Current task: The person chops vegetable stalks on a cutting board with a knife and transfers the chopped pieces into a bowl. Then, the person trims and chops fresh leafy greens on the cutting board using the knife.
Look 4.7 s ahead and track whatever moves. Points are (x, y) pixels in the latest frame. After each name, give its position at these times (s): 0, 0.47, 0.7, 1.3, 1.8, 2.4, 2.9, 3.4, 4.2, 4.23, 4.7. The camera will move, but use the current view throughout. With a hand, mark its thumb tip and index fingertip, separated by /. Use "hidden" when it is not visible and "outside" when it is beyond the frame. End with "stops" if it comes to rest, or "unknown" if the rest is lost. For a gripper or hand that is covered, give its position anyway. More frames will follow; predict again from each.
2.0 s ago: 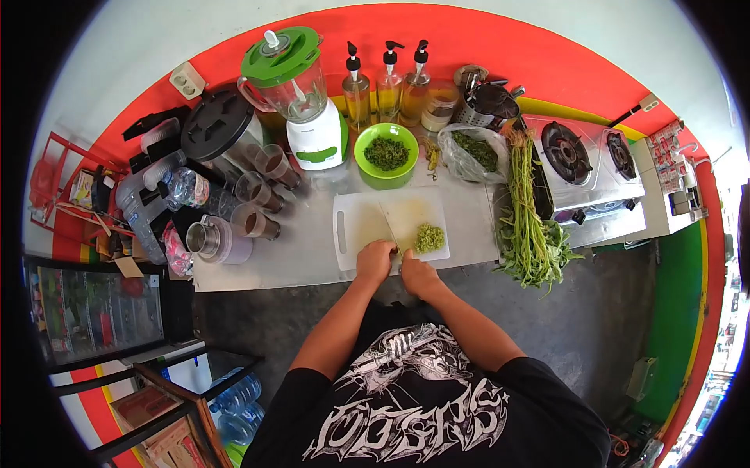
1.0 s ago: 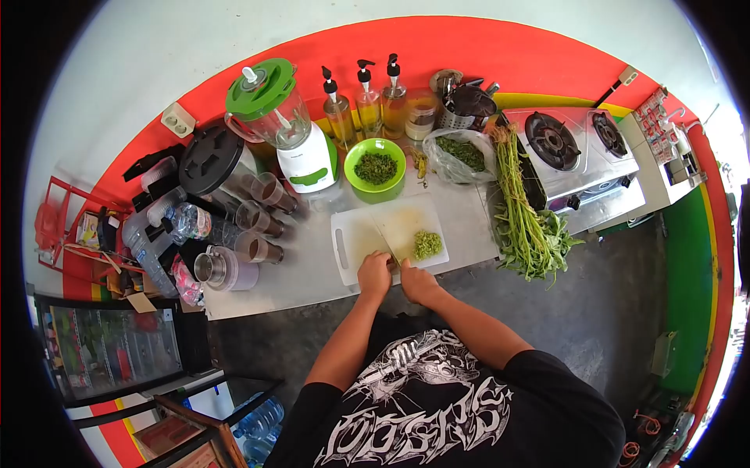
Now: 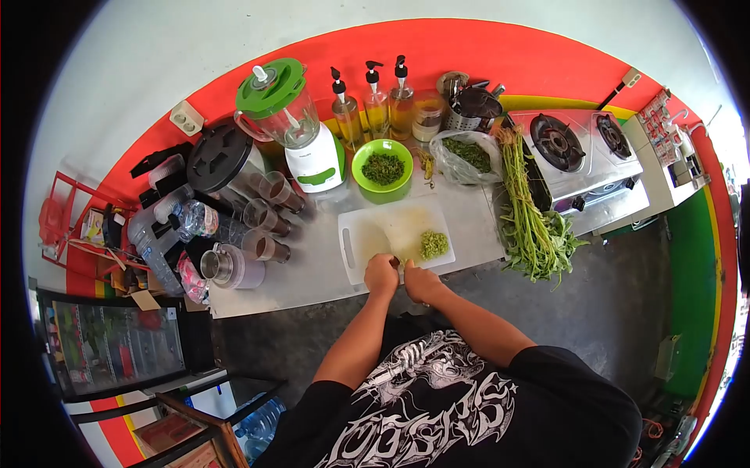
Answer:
kitchen knife: (393, 249) (391, 251) (391, 251) (389, 255) (387, 253) (385, 254) (382, 251) (384, 257) (382, 251) (382, 251) (410, 242)
right hand: (412, 287)/(413, 269) (412, 286)/(413, 269) (412, 288)/(413, 271) (410, 289)/(410, 272) (412, 287)/(413, 274) (409, 286)/(410, 272) (406, 278)/(407, 261) (406, 286)/(406, 266) (403, 284)/(405, 270) (406, 285)/(407, 271) (425, 278)/(430, 267)

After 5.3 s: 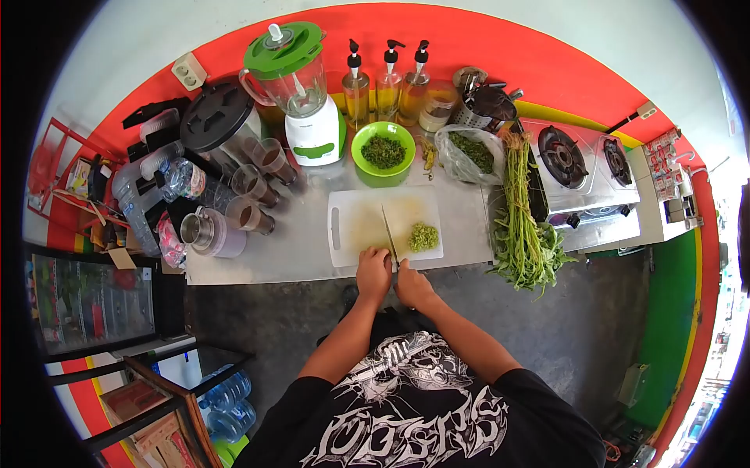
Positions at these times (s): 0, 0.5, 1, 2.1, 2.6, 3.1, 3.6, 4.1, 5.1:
kitchen knife: (390, 240) (388, 235) (386, 237) (405, 233) (407, 239) (407, 250) (390, 226) (396, 173) (394, 169)
white cutting board: (386, 226) (386, 226) (386, 226) (386, 226) (385, 226) (388, 228) (368, 195) (356, 189) (364, 196)
pile of chopped stalk pieces: (423, 238) (423, 238) (423, 238) (423, 238) (423, 238) (433, 233) (418, 181) (397, 154) (397, 131)
left hand: (388, 257)/(388, 253) (389, 257)/(389, 254) (387, 255)/(387, 255) (332, 236)/(324, 237) (333, 231)/(328, 235) (342, 239)/(351, 247) (329, 233)/(334, 233) (348, 232)/(344, 221) (385, 232)/(376, 225)
right hand: (400, 280)/(406, 269) (400, 275)/(405, 263) (397, 277)/(403, 265) (410, 271)/(416, 262) (412, 283)/(422, 267) (417, 289)/(424, 274) (407, 250)/(415, 245) (436, 186)/(438, 178) (431, 176)/(428, 166)

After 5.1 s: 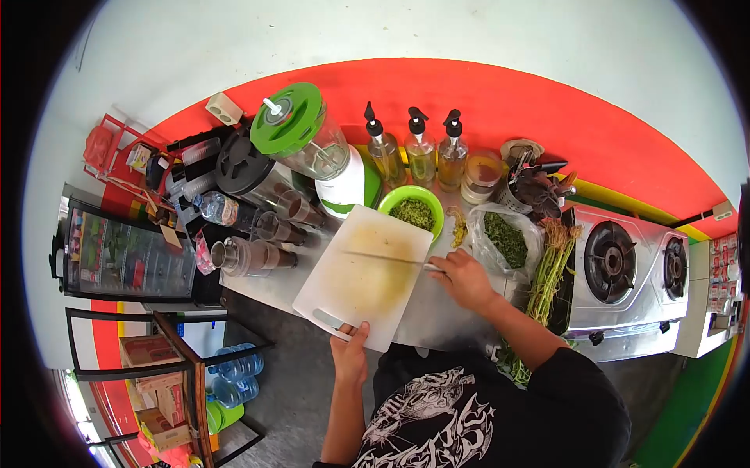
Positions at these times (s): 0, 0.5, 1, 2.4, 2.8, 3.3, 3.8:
kitchen knife: (396, 260) (413, 240) (423, 218) (421, 253) (434, 277) (445, 338) (454, 313)
white cutting board: (364, 276) (374, 280) (376, 297) (353, 298) (341, 309) (379, 332) (397, 313)
left hand: (365, 324)/(364, 311) (374, 329)/(370, 315) (348, 333)/(358, 337) (336, 301)/(343, 319) (322, 305)/(321, 322) (347, 319)/(349, 328) (368, 314)/(360, 290)
right hand: (434, 276)/(434, 264) (441, 264)/(442, 251) (450, 240)/(451, 236) (442, 280)/(442, 261) (446, 315)/(453, 300) (440, 372)/(454, 361) (435, 350)/(455, 334)

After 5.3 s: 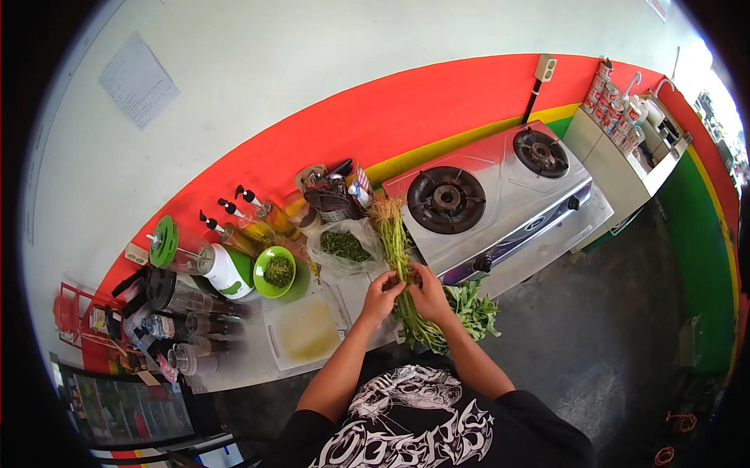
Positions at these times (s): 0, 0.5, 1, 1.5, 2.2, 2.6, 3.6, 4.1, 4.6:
kitchen knife: (342, 309) (342, 309) (342, 309) (342, 309) (342, 309) (342, 309) (342, 309) (327, 326) (326, 323)
small bunch of leafy greens: hidden hidden hidden (361, 282) (363, 288) (350, 296) (230, 340) (251, 351) (262, 357)
root end of greens: hidden hidden hidden (356, 219) (371, 218) (350, 216) (182, 276) (284, 297) (300, 315)
left hand: (402, 282)/(404, 275) (398, 264)/(394, 262) (396, 270)/(397, 259) (360, 274)/(363, 267) (364, 265)/(368, 267) (347, 265)/(351, 267) (209, 318)/(214, 308) (270, 336)/(269, 327) (291, 341)/(286, 330)
right hand: (411, 286)/(411, 265) (411, 274)/(410, 261) (403, 269)/(407, 252) (407, 262)/(410, 248) (377, 267)/(390, 228) (402, 238)/(400, 223) (400, 300)/(393, 273) (338, 343)/(343, 326) (337, 348)/(345, 341)

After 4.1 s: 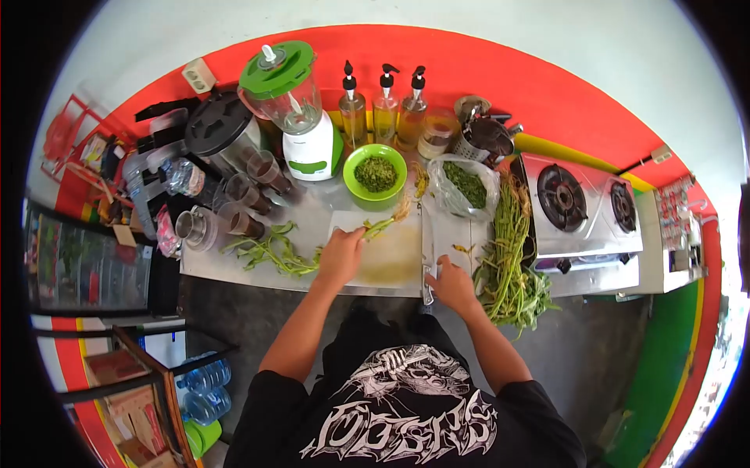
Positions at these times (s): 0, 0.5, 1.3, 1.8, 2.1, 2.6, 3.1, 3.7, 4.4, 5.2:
kitchen knife: (428, 257) (424, 253) (387, 253) (390, 253) (396, 244) (432, 244) (430, 271) stops
small bunch of leafy greens: (322, 253) (323, 262) (324, 264) (322, 264) (316, 261) (314, 262) (306, 263) (306, 268) (308, 265) (333, 279)
root end of greens: (404, 207) (403, 233) (406, 236) (407, 238) (410, 238) (409, 236) (409, 238) (426, 180) stops
left hand: (361, 243)/(363, 232) (374, 257)/(374, 242) (385, 257)/(380, 251) (384, 256)/(381, 249) (376, 255)/(377, 245) (371, 253)/(371, 234) (362, 260)/(355, 236) (346, 272)/(341, 259) (337, 266)/(337, 262) (246, 273)/(250, 272)
right hand: (430, 279)/(441, 264) (422, 284)/(432, 280) (398, 289)/(411, 289) (396, 278)/(405, 279) (396, 280)/(408, 282) (428, 269)/(432, 279) (408, 247)/(421, 256) (422, 190)/(427, 194) (359, 264)/(369, 265) (363, 236)/(364, 241)

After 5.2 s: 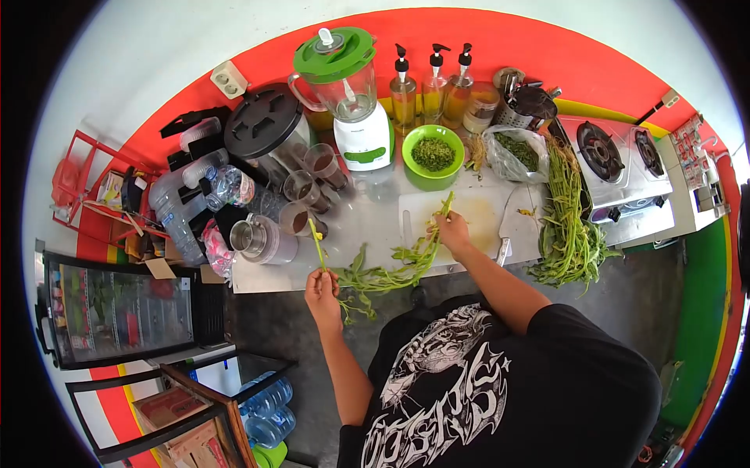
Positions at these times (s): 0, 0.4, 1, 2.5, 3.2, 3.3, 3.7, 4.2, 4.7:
small bunch of leafy greens: (411, 264) (472, 220) (652, 215) hidden hidden hidden hidden hidden hidden
single green stalk: (321, 260) (385, 235) (495, 208) (425, 217) (426, 211) (428, 208) (431, 200) (422, 222) (434, 207)
left hand: (326, 272)/(330, 270) (383, 249)/(384, 247) (495, 217)/(492, 216) (426, 230)/(423, 216) (426, 215)/(426, 212) (429, 212)/(430, 207) (450, 219)/(451, 213) (471, 228)/(471, 225) (454, 220)/(451, 219)
right hand: (435, 215)/(436, 221) (503, 173)/(496, 177) (662, 169)/(656, 176) (512, 228)/(520, 231) (499, 247)/(509, 252) (498, 247)/(509, 250) (499, 250)/(509, 252) (505, 255)/(512, 250) (516, 258)/(520, 250)

